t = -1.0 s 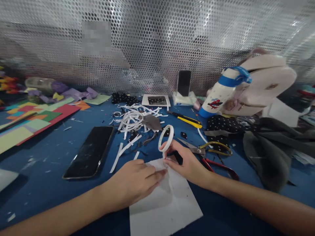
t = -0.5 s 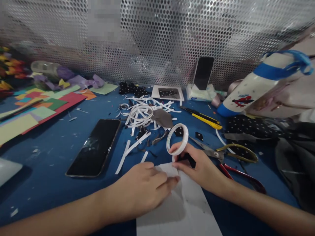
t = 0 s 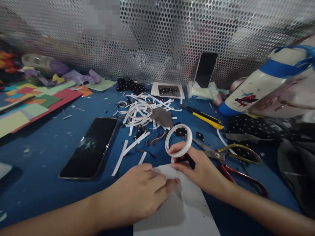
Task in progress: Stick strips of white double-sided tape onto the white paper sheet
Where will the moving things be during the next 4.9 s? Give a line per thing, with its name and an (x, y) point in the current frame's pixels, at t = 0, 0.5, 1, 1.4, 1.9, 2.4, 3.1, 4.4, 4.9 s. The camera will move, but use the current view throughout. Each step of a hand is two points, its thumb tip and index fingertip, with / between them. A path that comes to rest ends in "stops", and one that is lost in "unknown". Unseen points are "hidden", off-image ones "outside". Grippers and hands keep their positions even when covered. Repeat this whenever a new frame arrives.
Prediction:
white double-sided tape roll: (179, 140) (178, 140) (178, 140) (178, 140) (178, 141) (181, 153) (176, 168) (175, 176) (174, 177)
scissors with red and yellow handles: (224, 159) (224, 159) (224, 159) (224, 159) (224, 159) (224, 159) (224, 159) hidden (217, 193)
white paper sheet: (173, 209) (173, 209) (173, 209) (173, 209) (173, 209) (169, 227) outside outside outside
left hand: (165, 191)/(177, 183) (164, 191)/(177, 182) (165, 190)/(177, 182) (164, 187)/(175, 174) (167, 198)/(180, 188) (170, 218)/(183, 207) (176, 214)/(203, 203) (173, 222)/(203, 188) (176, 225)/(206, 192)
right hand: (175, 164)/(171, 155) (175, 164)/(170, 155) (175, 161)/(170, 154) (175, 162)/(170, 155) (176, 163)/(171, 155) (180, 177)/(172, 169) (180, 201)/(176, 181) unknown

